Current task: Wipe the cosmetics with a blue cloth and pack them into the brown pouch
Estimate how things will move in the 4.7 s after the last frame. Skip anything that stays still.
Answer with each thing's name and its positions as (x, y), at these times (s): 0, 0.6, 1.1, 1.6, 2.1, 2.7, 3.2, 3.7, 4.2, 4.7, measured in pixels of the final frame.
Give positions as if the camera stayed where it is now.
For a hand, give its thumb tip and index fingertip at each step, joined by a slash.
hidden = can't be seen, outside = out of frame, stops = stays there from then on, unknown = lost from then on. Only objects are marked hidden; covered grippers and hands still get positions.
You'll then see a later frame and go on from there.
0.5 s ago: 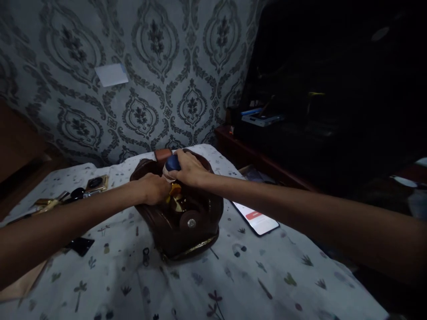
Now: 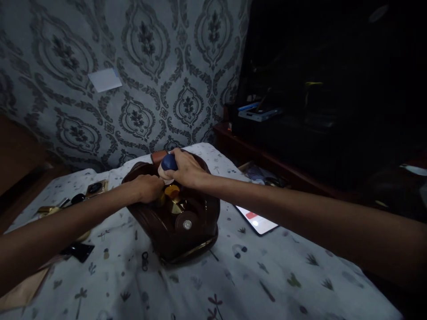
bottle with dark blue cap: (168, 166) (167, 158) (172, 174) (180, 197) (178, 219) (182, 219) (173, 218) stops
left hand: (157, 194)/(158, 193) (156, 203)/(159, 194) (158, 214)/(161, 208) (156, 212)/(162, 209) (157, 217)/(164, 211) (158, 215)/(165, 210) (158, 214)/(162, 211) (158, 214)/(163, 211) (153, 212)/(168, 200) (157, 220)/(160, 206)
right hand: (166, 173)/(169, 158) (167, 165)/(167, 147) (171, 183)/(169, 169) (181, 212)/(182, 193) (194, 221)/(190, 219) (185, 234)/(180, 206) (172, 236)/(175, 211) (171, 238)/(176, 201) (179, 237)/(173, 206) (167, 217)/(177, 204)

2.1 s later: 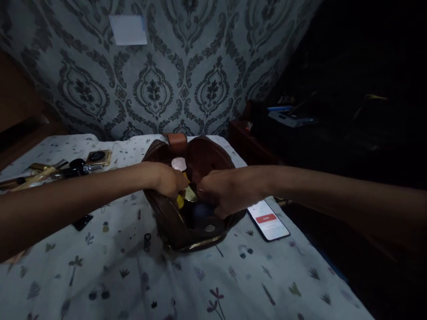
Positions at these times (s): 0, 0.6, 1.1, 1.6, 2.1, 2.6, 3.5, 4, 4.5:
bottle with dark blue cap: (202, 212) (199, 212) (190, 209) (190, 211) stops
left hand: (171, 203)/(176, 198) (173, 201)/(178, 197) (173, 200)/(175, 197) (174, 201)/(175, 197) (168, 197)/(183, 187) (171, 206)/(173, 191) (165, 198)/(170, 197) unknown
right hand: (220, 217)/(215, 214) (202, 228)/(196, 196) (188, 227)/(189, 200) (188, 229)/(193, 190) (195, 229)/(187, 194) (185, 206)/(193, 193) (183, 189)/(185, 185) (184, 191)/(184, 182) (184, 202)/(189, 197)

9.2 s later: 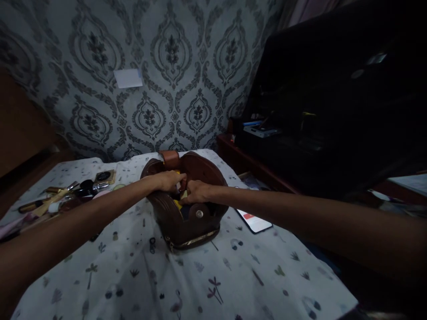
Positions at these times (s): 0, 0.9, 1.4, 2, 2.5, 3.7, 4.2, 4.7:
left hand: (176, 194)/(183, 183) (170, 196)/(175, 193) (171, 202)/(173, 200) (168, 200)/(175, 199) (174, 183)/(174, 170) (170, 185)/(170, 179) (179, 193)/(179, 186) (184, 198)/(196, 197)
right hand: (181, 205)/(183, 197) (189, 226)/(186, 205) (189, 227)/(184, 207) (184, 220)/(187, 196) (187, 221)/(190, 206) (190, 206)/(192, 201) (191, 223)/(191, 208) unknown

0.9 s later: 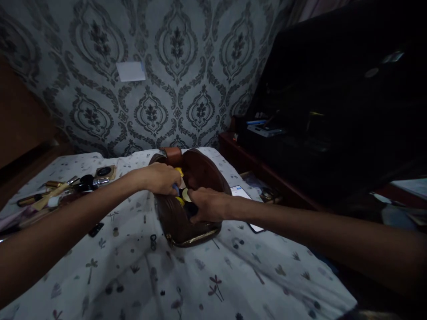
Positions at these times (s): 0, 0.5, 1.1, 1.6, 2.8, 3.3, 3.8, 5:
blue cloth: (176, 188) hidden hidden hidden hidden (182, 183) hidden (152, 194)
left hand: (173, 193)/(178, 191) (173, 199)/(175, 198) (171, 198)/(177, 197) (176, 180)/(176, 167) (172, 182)/(172, 176) (181, 191)/(182, 184) (186, 195)/(198, 195) (159, 193)/(168, 184)
right hand: (192, 224)/(188, 203) (192, 225)/(186, 205) (187, 218)/(190, 194) (190, 219)/(193, 204) (193, 204)/(195, 199) (194, 222)/(194, 206) unknown

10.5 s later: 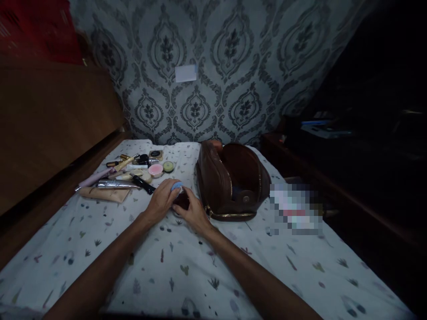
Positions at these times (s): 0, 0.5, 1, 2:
blue cloth: (177, 187) (174, 187) (170, 195) (176, 197)
left hand: (178, 187)/(182, 185) (174, 184)/(173, 194) (173, 183)/(175, 187) (178, 189)/(183, 178)
right hand: (174, 205)/(177, 186) (171, 206)/(177, 186) (173, 205)/(177, 195) (182, 192)/(178, 190)

